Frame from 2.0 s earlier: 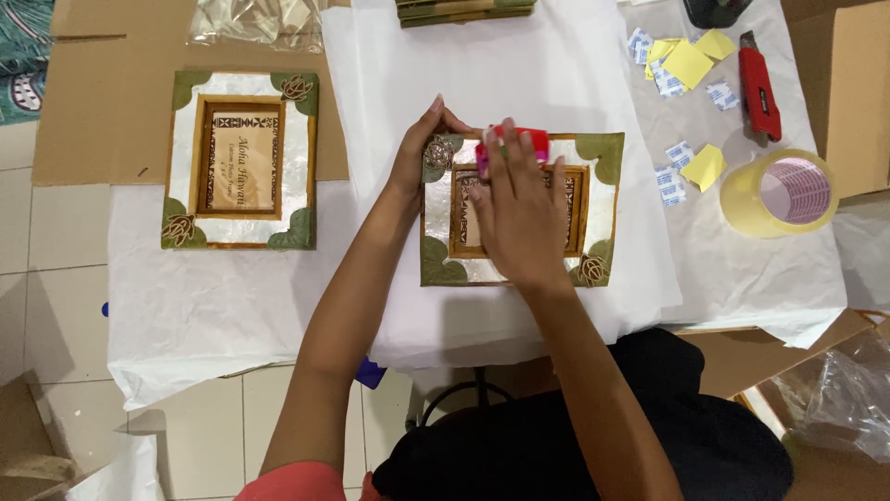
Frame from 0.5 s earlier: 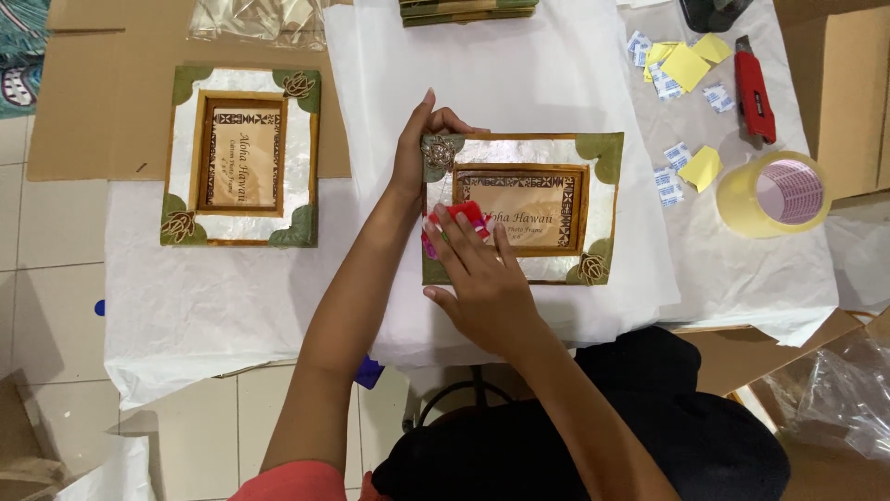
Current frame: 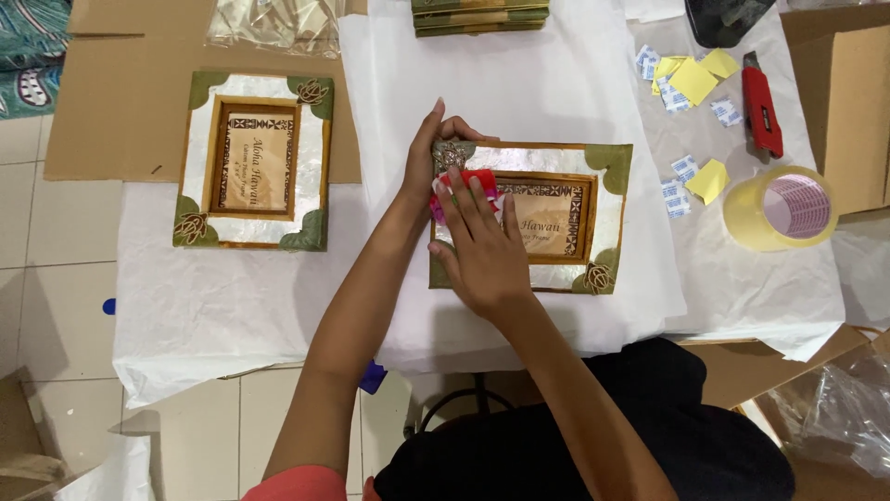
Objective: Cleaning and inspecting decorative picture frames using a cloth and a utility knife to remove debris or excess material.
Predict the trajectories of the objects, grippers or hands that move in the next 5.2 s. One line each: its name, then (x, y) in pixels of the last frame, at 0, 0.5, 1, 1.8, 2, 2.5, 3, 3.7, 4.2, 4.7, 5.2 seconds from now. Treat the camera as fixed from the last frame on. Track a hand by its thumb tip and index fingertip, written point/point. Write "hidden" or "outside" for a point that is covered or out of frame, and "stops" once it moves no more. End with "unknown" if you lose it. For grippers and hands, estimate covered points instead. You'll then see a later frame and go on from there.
red and pink patterned cloth: (463, 195) (464, 229) (462, 249) (460, 213) (464, 239) (465, 255) (461, 195) (465, 254) (459, 248) (459, 191) (458, 218)
left hand: (438, 101)/(486, 136) (443, 100)/(490, 138) (443, 100)/(493, 139) (442, 98)/(491, 136) (445, 99)/(491, 140) (441, 103)/(489, 141) (435, 99)/(486, 136) (441, 99)/(472, 143) (439, 99)/(472, 140) (436, 100)/(494, 134) (462, 124)/(489, 127)
right hand: (428, 244)/(437, 188) (427, 289)/(434, 228) (431, 312)/(432, 246) (423, 271)/(429, 209) (441, 307)/(433, 237) (439, 326)/(438, 256) (420, 252)/(435, 189) (441, 335)/(438, 255) (419, 316)/(433, 246) (417, 245)/(433, 183) (416, 271)/(428, 214)

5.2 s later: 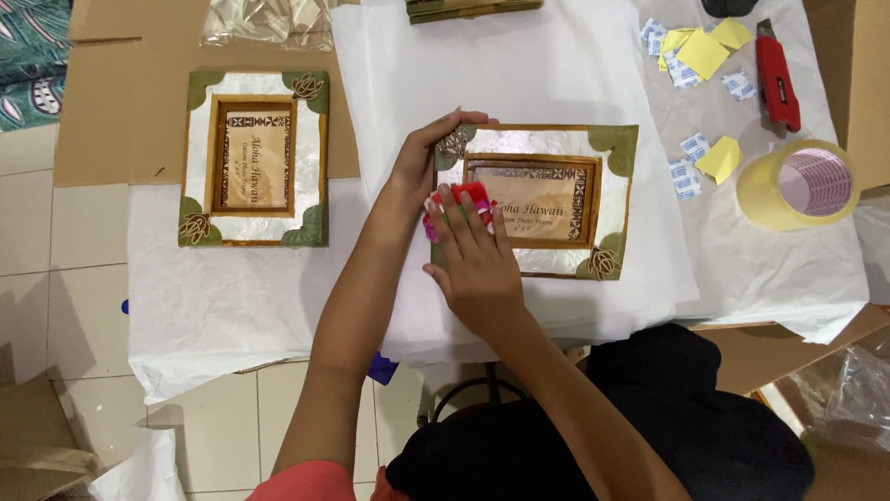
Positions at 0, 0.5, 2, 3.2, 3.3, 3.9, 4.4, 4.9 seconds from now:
white picture frame with green corners: (533, 200) (531, 202) (526, 174) stops
red and pink patterned cloth: (459, 209) (474, 257) (502, 243) (425, 315) (440, 290) (543, 241) (466, 243) (517, 231)
left hand: (460, 112)/(488, 114) (468, 115)/(498, 113) (445, 86)/(467, 107) stops
right hand: (419, 264)/(428, 206) (434, 323)/(447, 256) (438, 310)/(467, 239) (444, 316)/(420, 304) (451, 285)/(436, 279) (547, 224)/(543, 229) (470, 251)/(462, 250) (524, 234)/(513, 225)

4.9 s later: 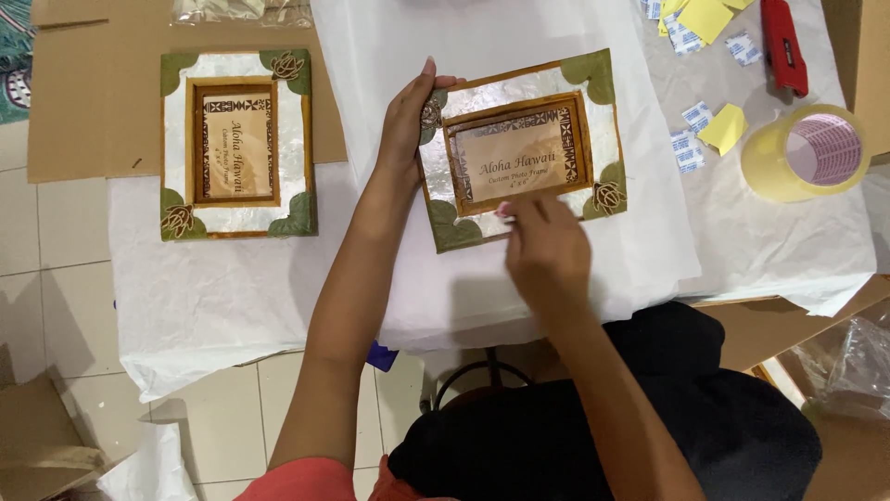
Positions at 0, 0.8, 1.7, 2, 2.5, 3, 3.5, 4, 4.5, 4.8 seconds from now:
red and pink patterned cloth: (510, 213) (459, 231) (515, 221) (463, 226) (514, 220) (461, 222) (537, 207) (538, 209) (480, 223) (548, 205)
right hand: (518, 216)/(507, 207) (469, 231)/(459, 232) (530, 225)/(510, 216) (475, 233)/(459, 224) (528, 227)/(509, 214) (474, 229)/(457, 215) (551, 216)/(534, 197) (551, 220)/(544, 201) (510, 219)/(486, 219) (560, 212)/(554, 199)

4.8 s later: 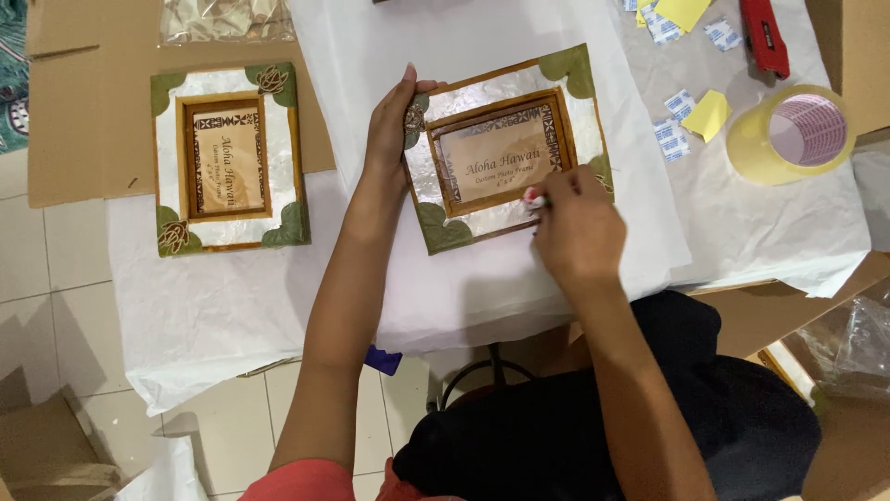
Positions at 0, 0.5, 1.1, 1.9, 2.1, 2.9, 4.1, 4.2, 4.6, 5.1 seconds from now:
red and pink patterned cloth: (535, 200) (527, 202) (517, 214) (478, 230) (504, 219) (482, 224) (472, 227) (474, 227) (545, 202) (486, 220)
right hand: (549, 207)/(541, 194) (525, 211)/(534, 199) (528, 223)/(517, 211) (487, 232)/(477, 229) (514, 223)/(505, 211) (485, 226)/(480, 216) (484, 234)/(472, 229) (483, 237)/(473, 226) (552, 207)/(549, 192) (493, 226)/(485, 214)

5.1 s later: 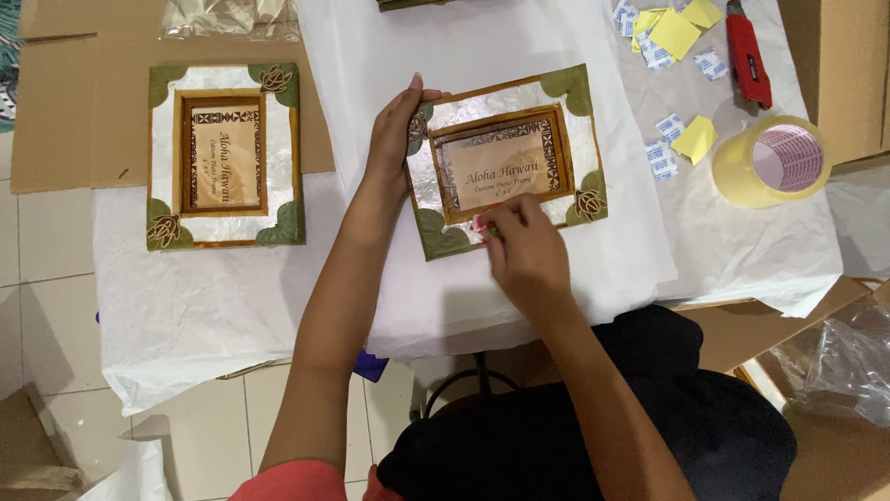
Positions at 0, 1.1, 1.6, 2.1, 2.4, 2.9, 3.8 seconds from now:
red and pink patterned cloth: (485, 227) (468, 224) (520, 217) (491, 226) (480, 233) (554, 214) (534, 217)
right hand: (492, 233)/(484, 221) (470, 238)/(464, 222) (527, 224)/(519, 204) (502, 239)/(489, 227) (491, 247)/(476, 237) (565, 223)/(557, 204) (544, 224)/(537, 211)

